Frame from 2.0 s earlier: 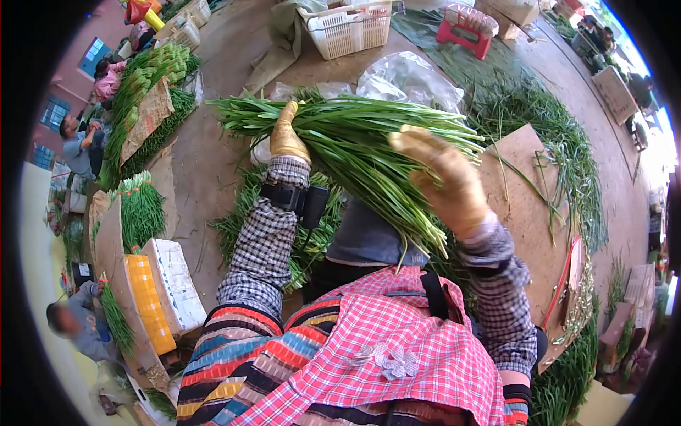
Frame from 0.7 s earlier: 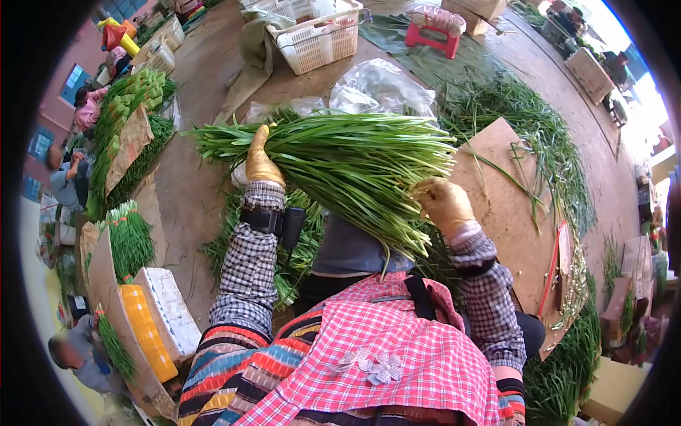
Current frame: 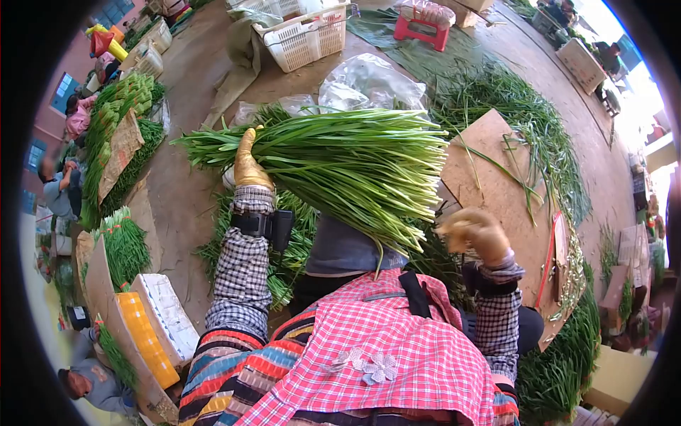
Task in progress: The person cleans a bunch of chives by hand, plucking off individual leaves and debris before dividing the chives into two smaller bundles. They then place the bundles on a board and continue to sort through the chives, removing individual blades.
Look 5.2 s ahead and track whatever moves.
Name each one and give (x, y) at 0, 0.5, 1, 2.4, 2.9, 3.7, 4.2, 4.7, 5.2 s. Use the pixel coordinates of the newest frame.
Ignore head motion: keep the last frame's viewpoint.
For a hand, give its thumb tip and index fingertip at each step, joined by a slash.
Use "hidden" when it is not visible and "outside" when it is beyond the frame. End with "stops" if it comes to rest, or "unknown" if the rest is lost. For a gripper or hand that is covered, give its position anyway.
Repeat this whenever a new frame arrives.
right hand: (449, 231)/(442, 229) (367, 201)/(378, 190) (450, 261)/(458, 256) (422, 240)/(420, 226) (405, 249)/(417, 239) (393, 238)/(400, 230) (397, 230)/(393, 227) (394, 243)/(394, 245) (425, 251)/(421, 253)

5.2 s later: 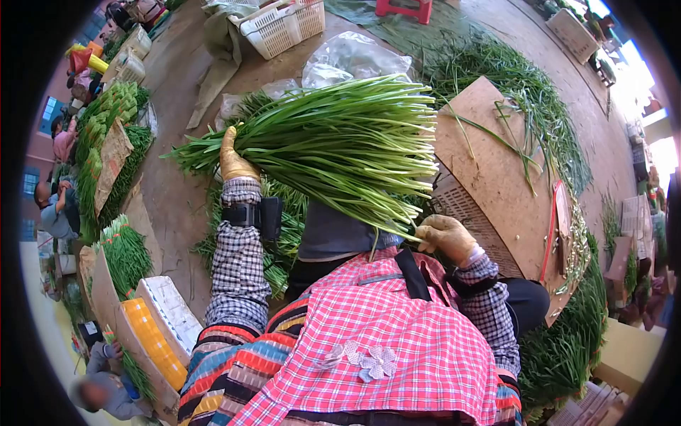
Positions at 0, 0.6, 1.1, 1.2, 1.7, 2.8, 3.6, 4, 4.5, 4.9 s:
right hand: (421, 227)/(417, 230) (426, 245)/(424, 237) (425, 246)/(426, 241) (439, 244)/(443, 245) (387, 202)/(377, 190) (396, 226)/(398, 222) (389, 241)/(397, 229) (403, 221)/(403, 222) (396, 237)/(389, 223) (395, 234)/(391, 231)

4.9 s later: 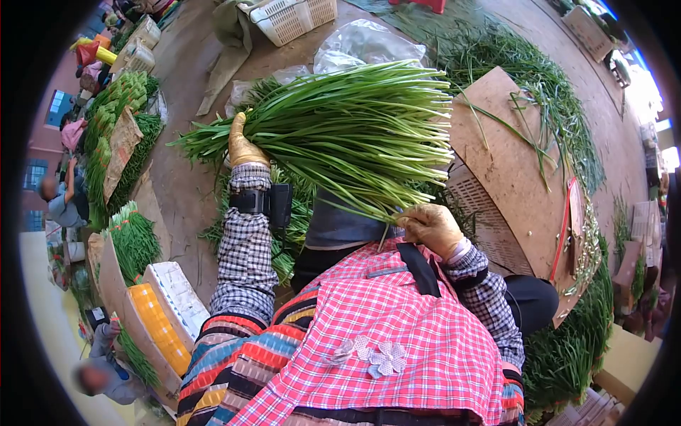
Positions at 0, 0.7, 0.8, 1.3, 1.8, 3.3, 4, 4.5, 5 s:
right hand: (401, 223)/(398, 220) (382, 217)/(388, 210) (389, 204)/(392, 205) (384, 225)/(383, 209) (430, 207)/(425, 210) (393, 139)/(386, 129) (406, 124)/(404, 108) (420, 94)/(415, 85) (437, 101)/(452, 75)

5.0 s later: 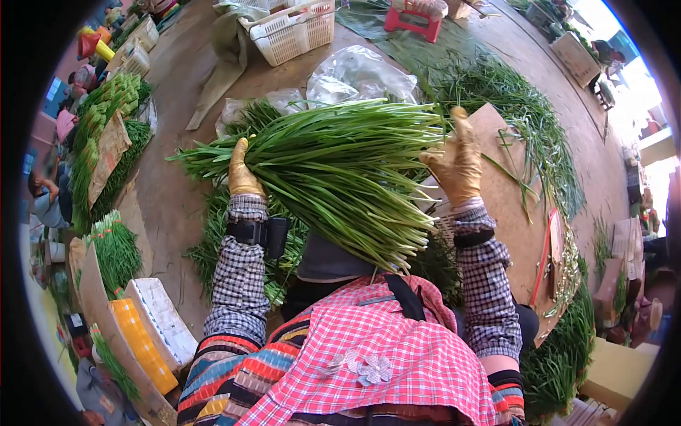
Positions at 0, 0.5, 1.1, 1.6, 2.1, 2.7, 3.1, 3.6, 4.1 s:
right hand: (434, 145)/(451, 120) (480, 192)/(471, 183) (460, 167)/(456, 170) (440, 154)/(431, 154) (444, 155)/(441, 144) (445, 147)/(442, 139) (515, 202)/(507, 200) (439, 177)/(435, 159) (363, 150)/(356, 144)

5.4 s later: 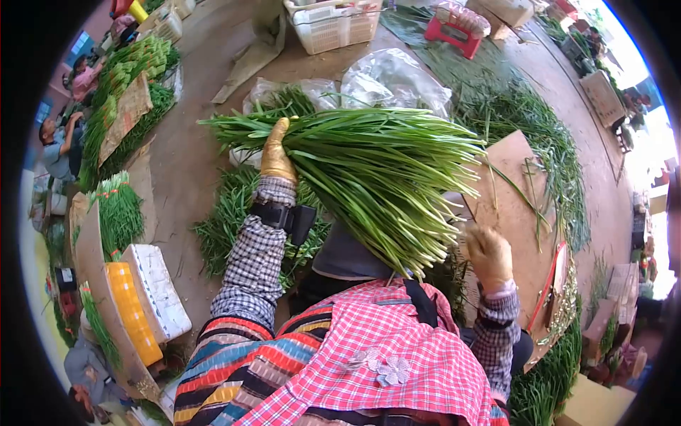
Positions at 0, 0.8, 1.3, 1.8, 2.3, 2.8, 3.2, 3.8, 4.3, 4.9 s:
left hand: (282, 120)/(294, 120) (290, 116)/(301, 114) (291, 117)/(293, 109) (286, 120)/(288, 107) (285, 122)/(293, 109) (289, 120)/(290, 100) (284, 126)/(286, 104) (285, 123)/(287, 104) (272, 137)/(290, 126) (269, 142)/(285, 132)
right hand: (464, 238)/(464, 230) (437, 155)/(444, 130) (435, 158)/(445, 140) (435, 190)/(434, 182) (416, 224)/(427, 189) (417, 182)/(429, 151) (399, 247)/(415, 210) (466, 205)/(475, 180) (444, 211)/(444, 211) (449, 200)/(439, 192)

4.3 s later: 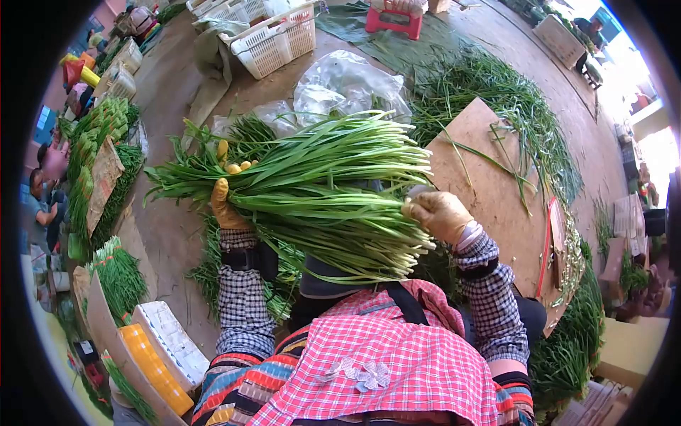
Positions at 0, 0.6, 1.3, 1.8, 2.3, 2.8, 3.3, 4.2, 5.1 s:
large bunch of green chives: (314, 192) (315, 192) (324, 200) (328, 198) (334, 194) (326, 194) (313, 190) (334, 178) (292, 200)
few loose chive leaves: (498, 163) (498, 163) (498, 163) (498, 163) (521, 134) hidden hidden hidden hidden
left hand: (220, 184)/(234, 168) (218, 190)/(231, 176) (220, 191)/(233, 168) (222, 188)/(226, 151) (226, 183)/(234, 150) (217, 180)/(230, 156) (220, 175)/(227, 157) (243, 163)/(259, 150) (229, 194)/(231, 142)
right hand: (407, 208)/(409, 206) (412, 193)/(402, 187) (432, 224)/(430, 217) (445, 231)/(440, 236) (529, 142)/(539, 136) (454, 195)/(453, 172) (475, 185)/(463, 182) (531, 249)/(519, 249) (427, 157)/(432, 102)

